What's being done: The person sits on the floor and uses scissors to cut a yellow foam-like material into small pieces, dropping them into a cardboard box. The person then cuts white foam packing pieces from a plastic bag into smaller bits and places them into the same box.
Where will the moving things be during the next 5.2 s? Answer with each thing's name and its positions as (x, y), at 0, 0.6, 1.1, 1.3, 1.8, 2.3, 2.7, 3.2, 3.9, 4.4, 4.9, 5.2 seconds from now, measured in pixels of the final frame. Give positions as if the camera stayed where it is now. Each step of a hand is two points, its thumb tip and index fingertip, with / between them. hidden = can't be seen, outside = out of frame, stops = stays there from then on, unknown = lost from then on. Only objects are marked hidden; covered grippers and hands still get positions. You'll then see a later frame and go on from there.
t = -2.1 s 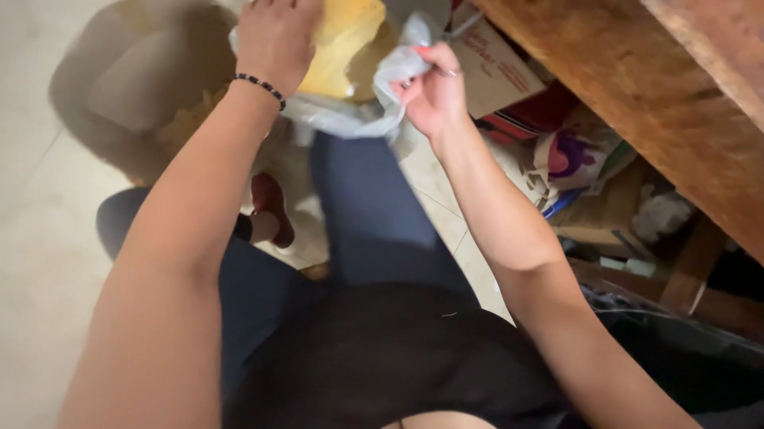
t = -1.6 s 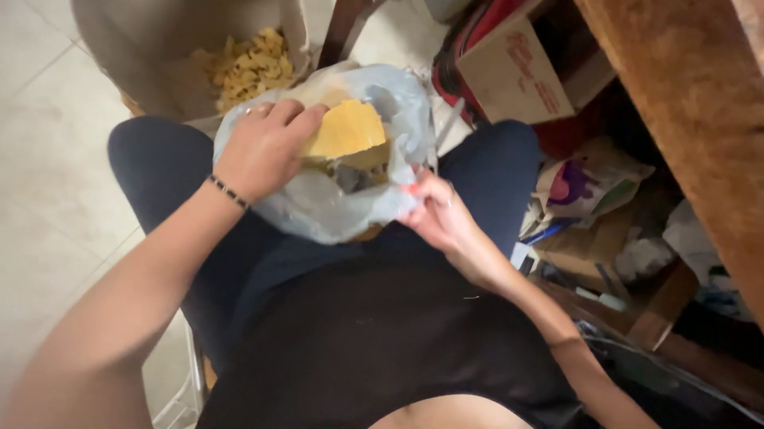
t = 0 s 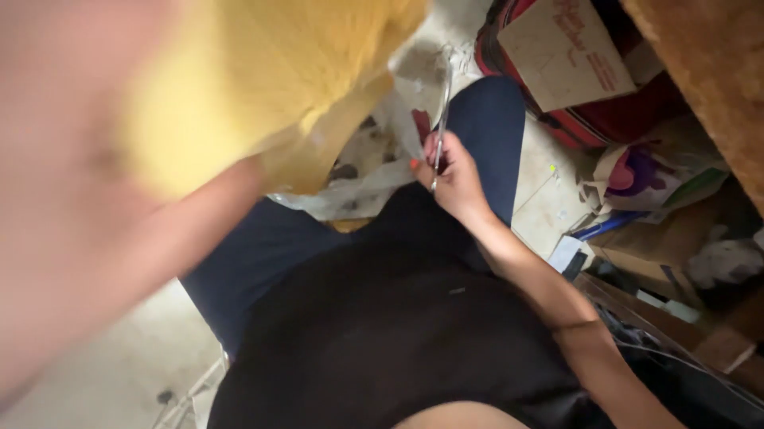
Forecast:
translucent plastic bag: (358, 161) (319, 128) (322, 126) (349, 137) (298, 104) (291, 106) (287, 106) (297, 127) (189, 75) stops
metal scissors: (443, 119) (479, 99) (486, 102) (488, 120) (506, 124) (504, 128) (489, 115) (443, 87) outside outside outside outside
white foam scraps: hidden hidden hidden hidden (349, 140) (365, 145) (363, 159) (206, 52) (159, 11) outside outside (132, 1)
right hand: (412, 166)/(428, 159) (434, 146)/(444, 139) (439, 136)/(449, 131) (441, 145)/(453, 140) (445, 158)/(461, 154) (443, 157)/(463, 153) (434, 148)/(453, 143) (417, 139)/(433, 125) (192, 26)/(217, 7) (232, 17)/(247, 17) (229, 24)/(249, 18) (239, 20)/(257, 25)

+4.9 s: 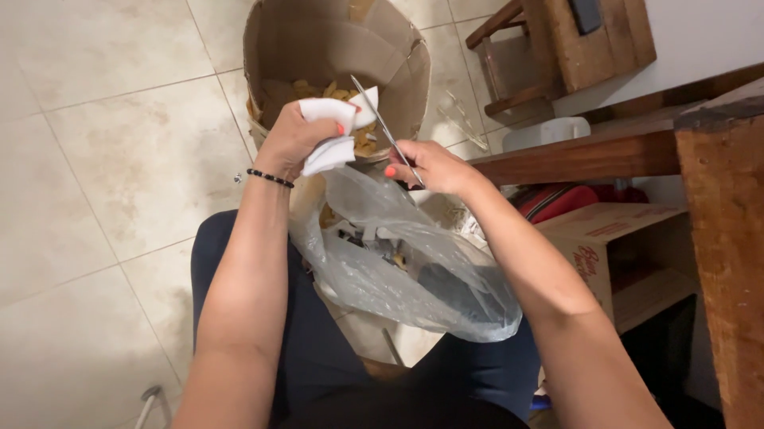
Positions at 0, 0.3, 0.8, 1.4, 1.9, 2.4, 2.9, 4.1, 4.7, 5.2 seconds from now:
metal scissors: (387, 131) (388, 136) (369, 132) (380, 148) (373, 140) (380, 145) (368, 137) (390, 161) (377, 154) (378, 155)
white foam scraps: (332, 129) (326, 125) (326, 127) (330, 120) (342, 130) (335, 113) (344, 131) (350, 151) (347, 152) (354, 163)
left hand: (350, 140)/(348, 125) (343, 130)/(342, 114) (343, 130)/(341, 114) (342, 125)/(338, 107) (359, 127)/(358, 117) (330, 96)/(330, 93) (350, 109)/(349, 124) (349, 134)/(345, 141) (345, 136)/(344, 141) (359, 144)/(358, 147)
right hand: (385, 173)/(398, 172) (390, 170)/(397, 176) (363, 162)/(370, 171) (374, 177)/(377, 184) (362, 183)/(378, 177) (377, 171)/(382, 184) (355, 167)/(366, 175) (385, 197)/(406, 185) (377, 188)/(397, 186) (376, 188)/(392, 185)

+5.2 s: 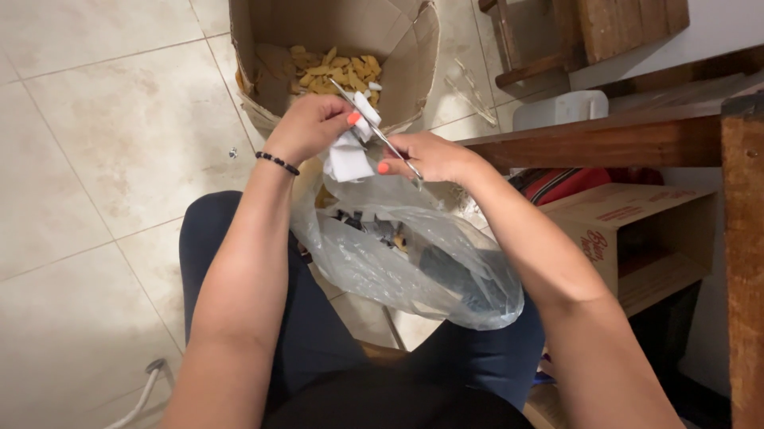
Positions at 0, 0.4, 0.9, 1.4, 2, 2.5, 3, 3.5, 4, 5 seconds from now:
metal scissors: (378, 132) (391, 127) (432, 74) (429, 88) (437, 67) (392, 125) (392, 139) (386, 128) (363, 115) (366, 114)
white foam scraps: (352, 141) (341, 126) (377, 106) (379, 111) (369, 101) (353, 95) (357, 100) (326, 74) (341, 85) (345, 91)
left hand: (357, 120)/(357, 123) (338, 93)/(330, 74) (353, 91)/(359, 70) (367, 125)/(373, 111) (371, 106)/(369, 101) (348, 101)/(352, 92) (356, 104)/(358, 87) (335, 76)/(325, 56) (349, 86)/(339, 76) (355, 96)/(352, 83)
right hand: (375, 168)/(393, 165) (387, 151)/(394, 164) (386, 114)/(394, 111) (377, 119)/(386, 107) (402, 112)/(399, 110) (384, 163)/(404, 167) (383, 172)/(396, 171) (386, 164)/(393, 175) (353, 151)/(363, 162) (361, 148)/(368, 161)

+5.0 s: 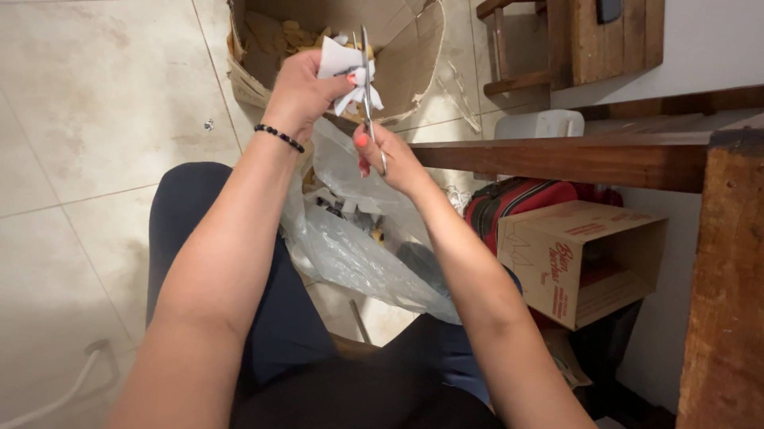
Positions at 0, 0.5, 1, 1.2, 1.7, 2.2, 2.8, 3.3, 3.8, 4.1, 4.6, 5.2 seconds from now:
translucent plastic bag: (358, 226) (358, 226) (358, 226) (358, 226) (358, 226) (358, 226) (358, 226) (358, 226) (358, 226) (402, 226) (428, 222) (371, 233)
metal scissors: (368, 101) (369, 126) (367, 114) (366, 115) (368, 107) (370, 132) (378, 128) (368, 112) (431, 217) (472, 210) (482, 219) (417, 264)
white foam scraps: (347, 75) (342, 67) (350, 73) (350, 73) (352, 83) (359, 90) (365, 87) (348, 92) hidden hidden hidden hidden
bunch of white and striped scraps: hidden hidden hidden hidden hidden hidden hidden hidden hidden hidden (331, 229) (417, 168)
left hand: (357, 82)/(355, 68) (361, 71)/(347, 55) (355, 73)/(349, 63) (351, 73)/(346, 65) (351, 79)/(348, 73) (353, 94)/(335, 69) (351, 85)/(335, 59) (348, 89)/(322, 69) (385, 134)/(374, 150) (349, 230)/(344, 244) (336, 252)/(345, 248) (398, 175)/(391, 144)
right hand: (360, 136)/(362, 150) (364, 156)/(365, 161) (351, 149)/(369, 156) (351, 150)/(367, 159) (354, 142)/(368, 153) (365, 161)/(374, 163) (368, 160)/(380, 168) (356, 154)/(374, 161) (401, 245)/(432, 210) (457, 215)/(475, 222) (458, 219)/(472, 226) (394, 270)/(403, 262)

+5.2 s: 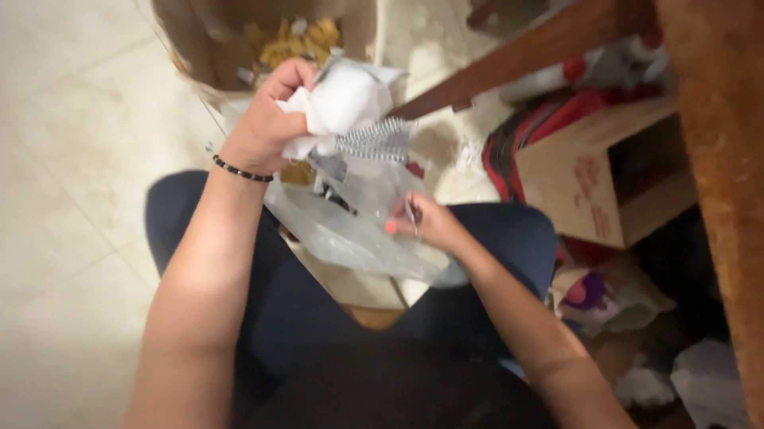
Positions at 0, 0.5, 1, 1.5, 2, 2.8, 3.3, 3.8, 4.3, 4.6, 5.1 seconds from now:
metal scissors: (412, 214) outside outside outside outside (340, 40) (292, 40) (283, 28) (326, 65) (318, 51) (332, 51)
bunch of white and striped scraps: (346, 110) (275, 13) outside (249, 15) (267, 34) (249, 27) (265, 40) (263, 41) (286, 66) (272, 55) (266, 52)
left hand: (329, 123)/(311, 94) (274, 39)/(249, 26) outside outside (248, 9)/(243, 1) (233, 7)/(234, 15) (259, 20)/(255, 16) (256, 28)/(248, 19) (290, 61)/(272, 48) (276, 36)/(262, 32) (262, 33)/(254, 23)
right hand: (389, 226)/(398, 217) (280, 38)/(314, 8) (242, 1)/outside outside outside (306, 56)/(330, 48) (299, 98)/(325, 95) (290, 87)/(320, 84) (331, 118)/(363, 86) (334, 105)/(359, 81) (326, 95)/(354, 84)

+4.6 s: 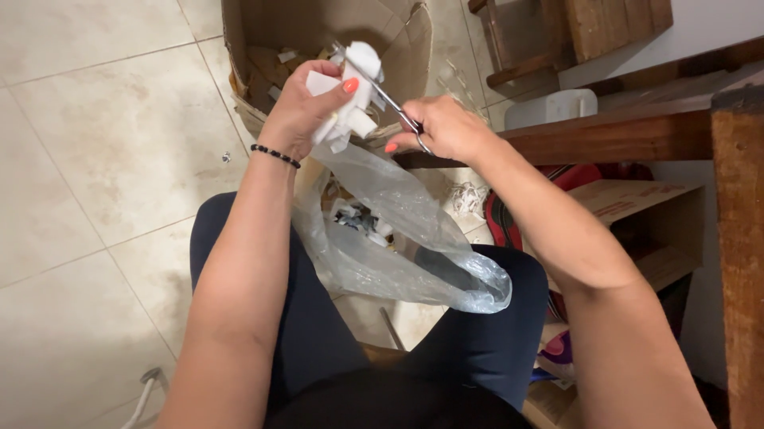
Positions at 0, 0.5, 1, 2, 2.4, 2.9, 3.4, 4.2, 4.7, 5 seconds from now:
metal scissors: (384, 99) (398, 102) (385, 115) (408, 54) (410, 54) (370, 98) (382, 88) (376, 86) (417, 46) (427, 44)
bunch of white and striped scraps: (346, 98) (337, 92) (339, 102) (337, 98) (350, 100) (343, 98) (334, 88) (345, 82) (378, 71) (370, 72)
left hand: (356, 83)/(339, 75) (339, 75)/(330, 63) (351, 93)/(327, 76) (346, 79)/(326, 61) (358, 88)/(351, 67) (350, 82)/(339, 73) (324, 52)/(319, 62) (323, 52)/(329, 57) (369, 88)/(379, 62) (364, 82)/(369, 64)
right hand: (390, 150)/(416, 132) (390, 143)/(407, 132) (383, 156)/(410, 142) (379, 74)/(388, 71) (374, 79)/(382, 74) (363, 142)/(394, 139) (368, 98)/(369, 131) (345, 105)/(363, 73) (374, 71)/(385, 61) (398, 65)/(387, 70)

